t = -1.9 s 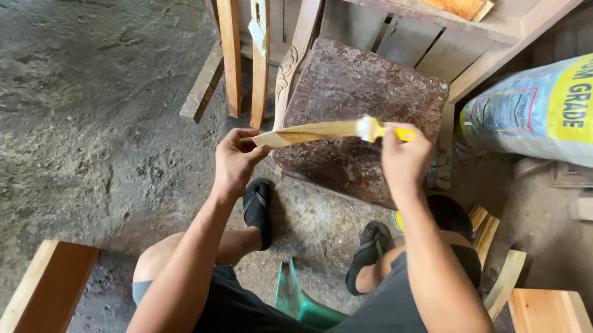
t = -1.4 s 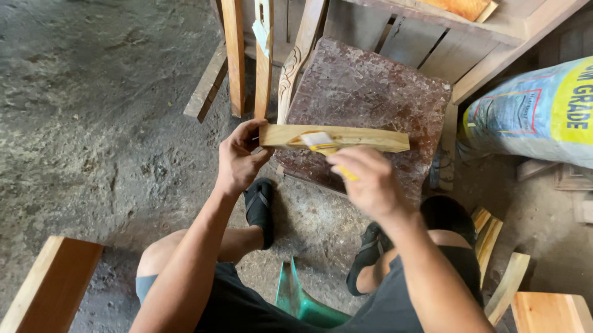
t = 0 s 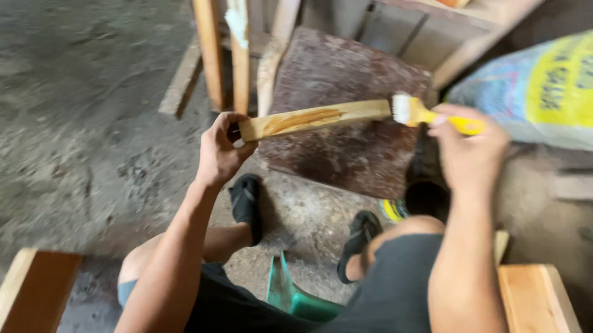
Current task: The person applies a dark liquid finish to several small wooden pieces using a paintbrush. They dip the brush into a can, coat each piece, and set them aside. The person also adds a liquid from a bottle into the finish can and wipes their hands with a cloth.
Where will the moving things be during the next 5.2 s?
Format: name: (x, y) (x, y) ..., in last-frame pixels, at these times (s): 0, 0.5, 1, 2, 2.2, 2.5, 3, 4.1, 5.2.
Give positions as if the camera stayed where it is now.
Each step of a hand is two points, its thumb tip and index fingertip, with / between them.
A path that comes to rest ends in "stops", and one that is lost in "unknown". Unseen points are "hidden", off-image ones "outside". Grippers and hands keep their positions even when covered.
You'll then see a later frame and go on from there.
curved wooden piece: (315, 118) (337, 109) (343, 110) (334, 118) (333, 118) (332, 117) (331, 118) (320, 110) (326, 110)
yellow paintbrush with white bristles: (428, 116) (428, 189) (431, 195) (377, 128) (395, 120) (406, 116) (400, 119) (408, 95) (420, 84)
left hand: (256, 140)/(247, 120) (285, 150)/(276, 130) (287, 147)/(280, 126) (272, 147)/(268, 130) (271, 149)/(267, 132) (269, 148)/(266, 131) (267, 147)/(265, 131) (271, 141)/(268, 134) (269, 135)/(267, 146)
right hand: (438, 126)/(438, 118) (427, 190)/(430, 193) (431, 193)/(431, 195) (382, 142)/(380, 132) (393, 143)/(387, 138) (405, 133)/(403, 125) (418, 128)/(415, 119) (412, 96)/(411, 88) (429, 87)/(429, 78)

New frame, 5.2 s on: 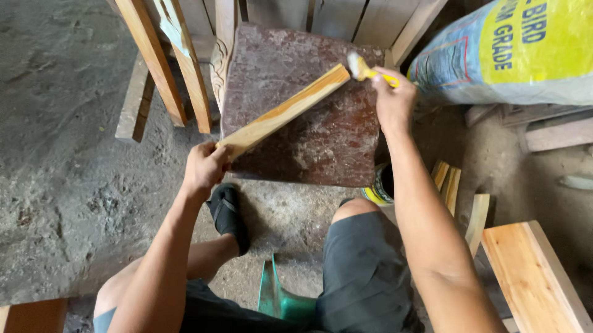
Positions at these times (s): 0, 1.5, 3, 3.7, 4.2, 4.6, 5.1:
curved wooden piece: (284, 112) (317, 99) (317, 99) (317, 99) hidden hidden hidden
yellow paintbrush with white bristles: (370, 73) (441, 203) hidden hidden outside outside outside
open green and yellow can: (383, 185) (405, 196) hidden hidden outside outside outside
left hand: (229, 147)/(229, 159) (291, 212)/(281, 187) unknown
right hand: (379, 75)/(377, 66) (400, 210)/(408, 201) unknown

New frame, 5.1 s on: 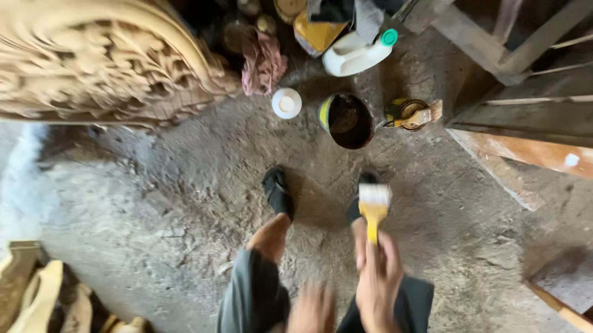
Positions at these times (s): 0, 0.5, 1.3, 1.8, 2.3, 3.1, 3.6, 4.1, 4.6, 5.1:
yellow paintbrush with white bristles: (373, 213) (348, 182) (330, 157) (338, 148) stops
open green and yellow can: (347, 120) (347, 120) (347, 120) (347, 120) (347, 120) (347, 120) (347, 120) (347, 120) (345, 136) (335, 145)
small white bottle with green label: (286, 104) (286, 104) (313, 128) (316, 130) (321, 127) (329, 122) (331, 127) (333, 124) (325, 125) (325, 125)
white bottle cap: (286, 104) (286, 104) (312, 124) (317, 128) (322, 126) (330, 122) (333, 127) (319, 116) (305, 103) (304, 95)
left hand: (327, 291)/(330, 274) (305, 202)/(298, 183) (304, 130)/(307, 110) (316, 131)/(313, 118) (316, 126)/(322, 117) (318, 124)/(331, 116) (327, 128)/(340, 112) (330, 121)/(336, 110) (310, 103)/(293, 96) (313, 96)/(295, 88)
right hand: (371, 242)/(368, 236) (360, 195)/(360, 191) (327, 155)/(332, 134) (312, 136)/(319, 113) (353, 140)/(357, 127) (328, 138)/(341, 108) (323, 136)/(333, 109) (323, 131)/(332, 108) (365, 138)/(374, 116) (371, 135)/(382, 127)

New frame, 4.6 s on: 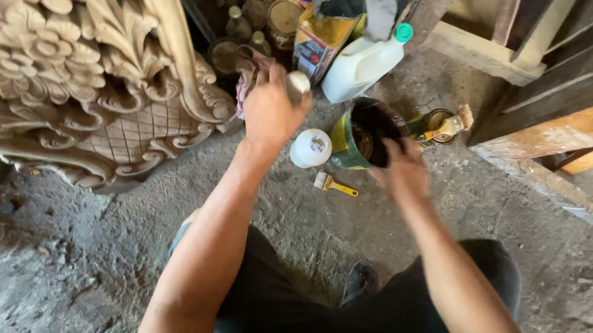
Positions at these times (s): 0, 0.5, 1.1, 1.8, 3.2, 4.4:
open green and yellow can: (367, 135) (375, 143) (356, 148) (349, 143) (376, 134) (419, 151)
white bottle cap: (298, 83) (301, 76) (313, 68) (330, 72) hidden hidden
left hand: (306, 94)/(281, 76) (311, 86)/(285, 70) (317, 80)/(296, 60) (331, 82)/(313, 63) (326, 100)/(317, 87) (345, 154)/(321, 133)
right hand: (373, 174)/(390, 143) (390, 164)/(407, 154) (384, 184)/(389, 170) (370, 175)/(376, 163) (373, 167)/(376, 162) (410, 159)/(424, 152)

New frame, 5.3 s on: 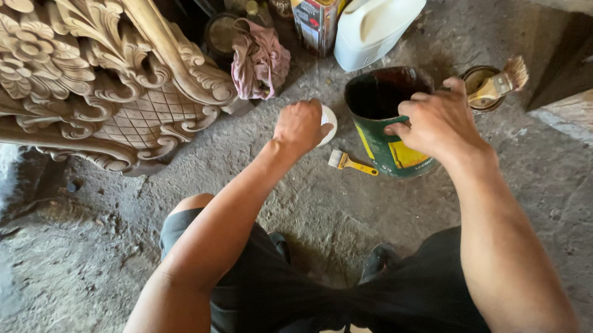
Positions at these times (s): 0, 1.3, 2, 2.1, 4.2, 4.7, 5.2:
open green and yellow can: (392, 120) (368, 125) (347, 105) (347, 105) (347, 105) (324, 92) (285, 84)
small white bottle with green label: (325, 126) (319, 140) (294, 138) (285, 146) outside stops
white bottle cap: hidden hidden (265, 131) (253, 140) hidden outside outside
left hand: (329, 128)/(311, 116) (313, 154)/(310, 128) (279, 136)/(262, 126) (270, 147)/(258, 131) unknown
right hand: (391, 133)/(406, 124) (369, 134)/(381, 126) (325, 160)/(330, 136) (305, 169)/(304, 135) (355, 144)/(357, 117) (359, 118)/(370, 96) (363, 114)/(373, 92)

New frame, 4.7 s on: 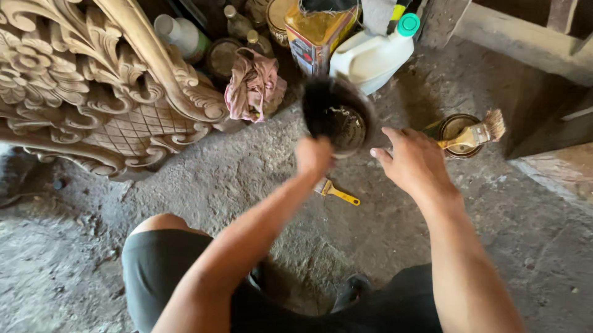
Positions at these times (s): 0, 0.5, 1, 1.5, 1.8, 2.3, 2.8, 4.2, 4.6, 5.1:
yellow paintbrush with white bristles: (335, 191) (350, 186) (343, 172) (306, 128) stops
open green and yellow can: (338, 117) (300, 108) (300, 108) (297, 102) (294, 100) (345, 160) stops
gray and black cloth: (357, 9) (357, 9) (357, 9) (357, 9) (357, 9) outside (485, 80) (451, 143) (452, 146) (424, 198)
white jug with green cap: (372, 57) (372, 57) (372, 57) (372, 57) (372, 57) (372, 57) hidden (368, 35) (355, 104) (348, 171)
left hand: (324, 137)/(326, 147) (337, 187)/(343, 180) (341, 173)/(337, 169) (284, 126)/(276, 132) (263, 107)/(250, 109) outside (419, 82)/outside (366, 40)/(347, 5) (349, 101)/(341, 100) (340, 185)/(357, 160)
right hand: (373, 150)/(386, 127) (377, 146)/(389, 124) (381, 138)/(392, 116) (372, 136)/(385, 114) (367, 134)/(379, 111) (360, 126)/(375, 102) (413, 122)/(454, 88) (451, 112)/(449, 115) (476, 127)/(473, 126) (428, 175)/(436, 160)

